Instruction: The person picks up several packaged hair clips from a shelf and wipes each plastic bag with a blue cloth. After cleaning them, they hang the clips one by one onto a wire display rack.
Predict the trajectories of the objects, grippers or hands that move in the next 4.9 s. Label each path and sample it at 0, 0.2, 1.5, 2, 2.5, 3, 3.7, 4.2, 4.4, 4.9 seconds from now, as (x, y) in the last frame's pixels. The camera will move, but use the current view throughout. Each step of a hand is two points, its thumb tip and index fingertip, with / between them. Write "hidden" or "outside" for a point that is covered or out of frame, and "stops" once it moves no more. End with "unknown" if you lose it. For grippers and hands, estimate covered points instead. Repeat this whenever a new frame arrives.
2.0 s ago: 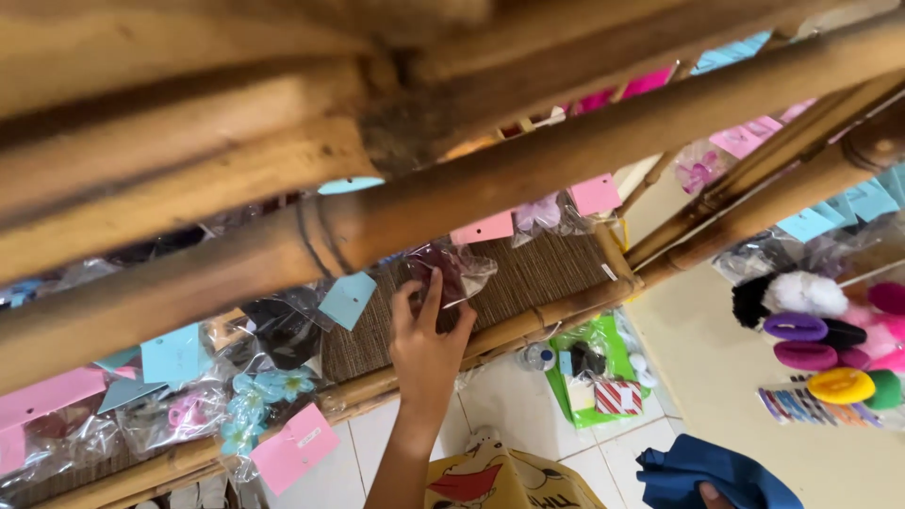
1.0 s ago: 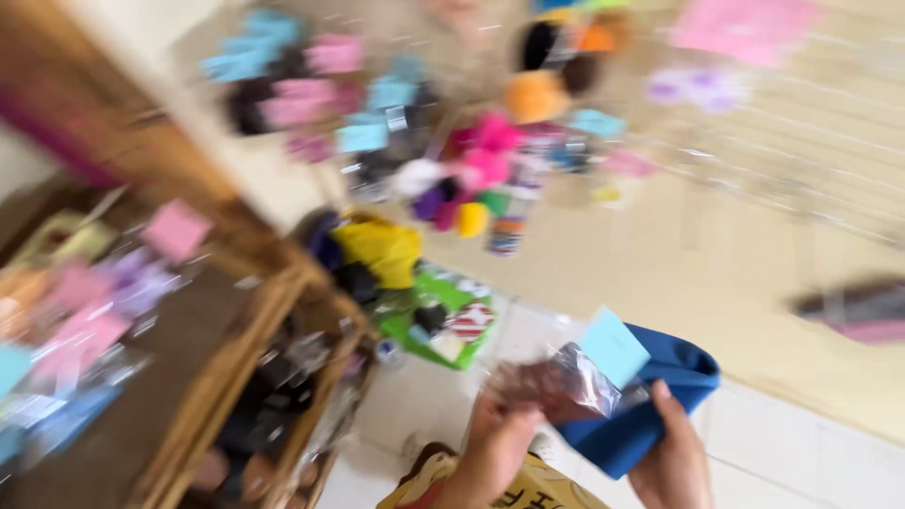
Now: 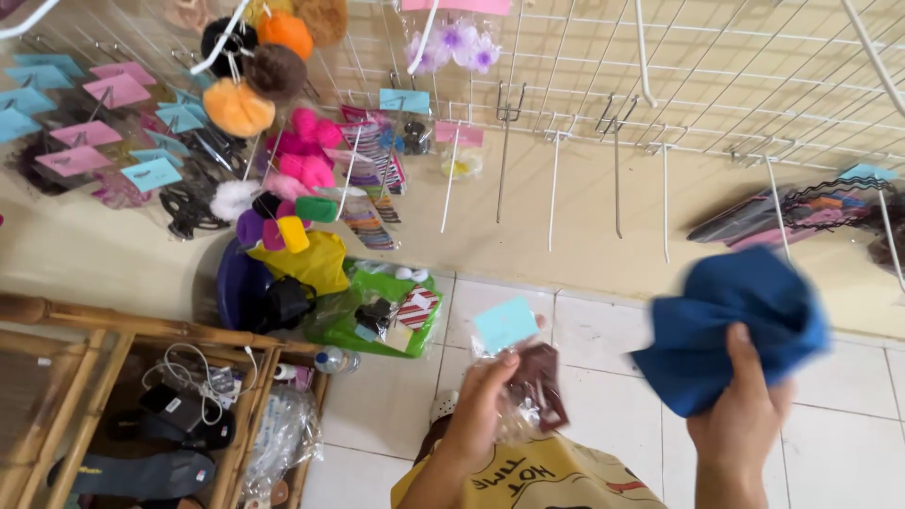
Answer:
packaged maroon hair clip with light blue tag: (529, 375) (517, 350) (487, 340) (508, 351) (527, 360) (503, 340) (514, 347) (524, 352) (492, 349) (497, 377)
blue cloth: (733, 325) (570, 363) (655, 370) (520, 375) (543, 423) (547, 372) (548, 380) (532, 412) (583, 403) (592, 400)
left hand: (516, 358)/(546, 348) (517, 349)/(543, 352) (424, 304)/(485, 271) (516, 386)/(543, 338) (479, 329)/(544, 323) (510, 359)/(544, 343) (547, 402)/(561, 365) (497, 343)/(545, 329) (476, 331)/(505, 337) (491, 386)/(520, 346)
right hand: (720, 330)/(717, 305) (604, 389)/(610, 337) (674, 384)/(666, 352) (536, 413)/(518, 345) (562, 456)/(551, 424) (534, 426)/(525, 373) (555, 418)/(548, 359) (547, 455)/(519, 416) (601, 412)/(580, 398) (623, 369)/(595, 363)

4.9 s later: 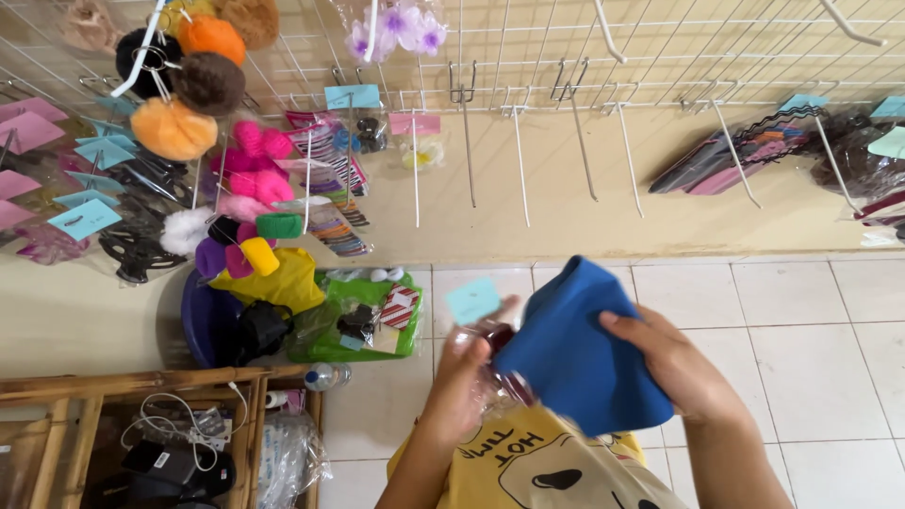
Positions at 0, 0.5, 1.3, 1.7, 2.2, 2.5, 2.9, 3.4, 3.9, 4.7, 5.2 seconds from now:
packaged maroon hair clip with light blue tag: (492, 346) (493, 329) hidden hidden (522, 333) (542, 340) (503, 279) (515, 305) (484, 303) (482, 313) (489, 316)
blue cloth: (587, 351) (577, 362) (532, 334) (534, 329) (598, 362) (687, 334) (541, 323) (536, 355) (561, 374) (519, 329) (526, 340)
left hand: (488, 354)/(509, 313) (522, 329)/(528, 320) (519, 345)/(547, 337) (499, 323)/(537, 302) (491, 305)/(535, 291) (533, 342)/(540, 306) (495, 327)/(524, 314) (486, 315)/(519, 303) (442, 291)/(482, 266) (460, 347)/(517, 323) (485, 325)/(518, 320)
right hand: (611, 314)/(584, 316) (596, 334)/(585, 325) (544, 385)/(527, 340) (533, 389)/(513, 340) (644, 376)/(616, 352) (652, 373)/(662, 320) (531, 395)/(518, 329) (556, 406)/(529, 338) (584, 393)/(562, 354) (502, 395)/(517, 333) (558, 354)/(546, 350)

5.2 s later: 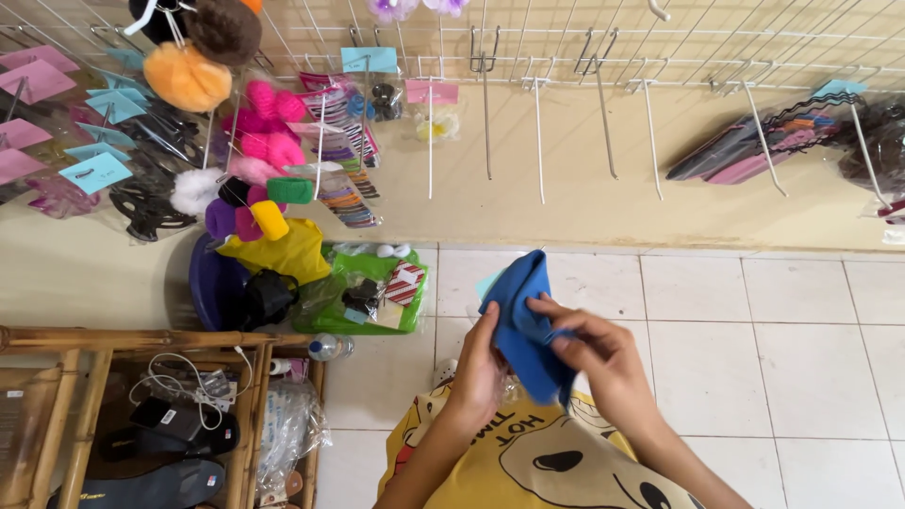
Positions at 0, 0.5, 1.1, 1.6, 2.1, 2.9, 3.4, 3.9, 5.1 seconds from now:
packaged maroon hair clip with light blue tag: (492, 300) (467, 344) (482, 359) (481, 362) (497, 360) (500, 313) (498, 297) (505, 278) (524, 244)
blue cloth: (529, 325) (549, 296) (517, 333) (546, 325) (556, 363) (522, 289) (519, 291) (518, 301) (524, 287)
left hand: (488, 308)/(521, 305) (460, 318)/(494, 312) (485, 321)/(506, 307) (529, 342)/(534, 330) (504, 344)/(538, 322) (505, 314)/(535, 299) (511, 300)/(519, 296) (508, 293)/(532, 274) (502, 288)/(533, 277)
right hand: (561, 340)/(549, 336) (626, 245)/(618, 240) (558, 322)/(552, 278) (577, 326)/(565, 305) (582, 331)/(576, 319) (528, 348)/(526, 281) (523, 330)/(511, 260) (541, 332)/(516, 288) (531, 325)/(510, 278)

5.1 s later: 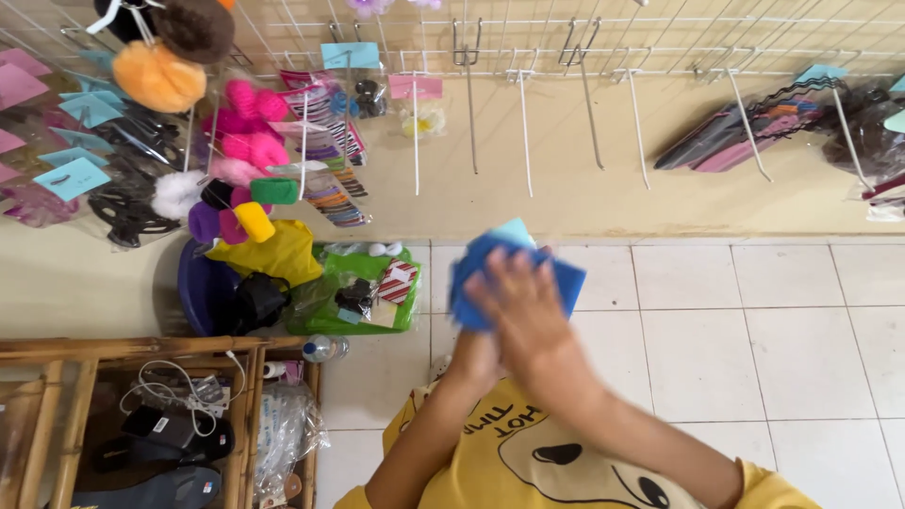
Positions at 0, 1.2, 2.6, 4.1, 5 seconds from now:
packaged maroon hair clip with light blue tag: (512, 240) (501, 301) (523, 328) (530, 333) (496, 335)
blue cloth: (512, 283) (541, 311) (537, 284) (552, 274) (522, 276)
left hand: (491, 284)/(522, 273) (547, 345)/(514, 255) (499, 296)/(529, 309) (511, 301)/(537, 309) (477, 281)/(508, 273)
right hand: (520, 320)/(498, 274) (525, 356)/(541, 296) (559, 316)/(539, 269) (547, 317)/(538, 268) (520, 321)/(485, 284)

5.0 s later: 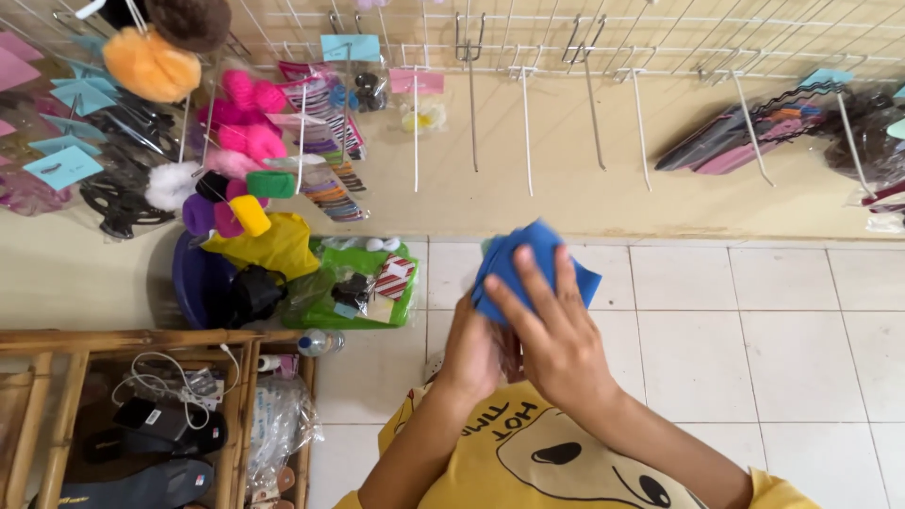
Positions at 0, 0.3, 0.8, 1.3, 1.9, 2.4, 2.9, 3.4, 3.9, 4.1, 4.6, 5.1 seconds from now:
packaged maroon hair clip with light blue tag: (503, 332) (504, 317) (496, 276) (514, 298) (576, 318) (589, 326) (554, 285) (614, 276) (627, 262) (628, 271) (605, 217) (581, 70)
blue cloth: (532, 274) (551, 341) (517, 335) (625, 347) (663, 334) (680, 315) (651, 276) (713, 264) (727, 254) (734, 250) (703, 218) (684, 144)
left hand: (487, 278)/(518, 271) (469, 271)/(513, 270) (453, 246)/(509, 253) (486, 269)/(521, 236) (561, 273)/(587, 273) (572, 277)/(633, 278) (578, 257)/(566, 252) (651, 231)/(630, 182) (648, 203)/(633, 193) (652, 208)/(649, 190) (622, 178)/(613, 140) (590, 19)/(576, 13)
right hand: (528, 320)/(495, 281) (566, 375)/(539, 365) (514, 369)/(478, 345) (605, 328)/(615, 314) (640, 305)/(636, 280) (658, 276)/(651, 275) (649, 239)/(625, 228) (684, 225)/(685, 213) (700, 205)/(701, 194) (701, 211)/(699, 200) (673, 178)/(678, 167) (668, 96)/(696, 45)

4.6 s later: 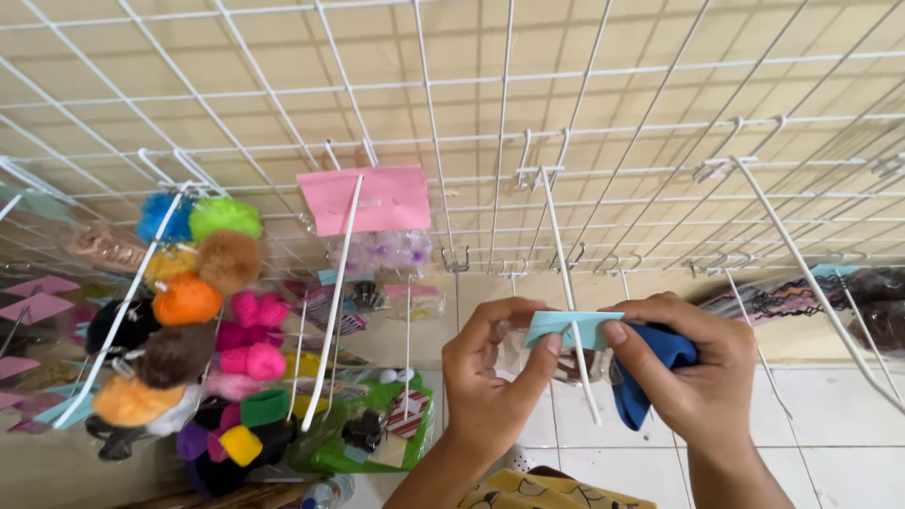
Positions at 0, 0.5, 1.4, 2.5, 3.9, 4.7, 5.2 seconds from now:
packaged maroon hair clip with light blue tag: (573, 356) (525, 213) (424, 164) stops
blue cloth: (648, 368) (613, 299) hidden outside (392, 455) (497, 406) (547, 356)
packaged blue hair clip with light blue tag: hidden hidden hidden outside outside (496, 356) (527, 412)
left hand: (556, 339)/(542, 306) (508, 207)/(500, 199) (529, 355)/(508, 333) outside outside (470, 402)/(506, 361) (496, 365)/(546, 342)
right hand: (612, 330)/(615, 318) (590, 258)/(603, 215) (619, 365)/(622, 376) outside (384, 465)/(373, 444) (523, 436)/(488, 382) (563, 389)/(548, 333)

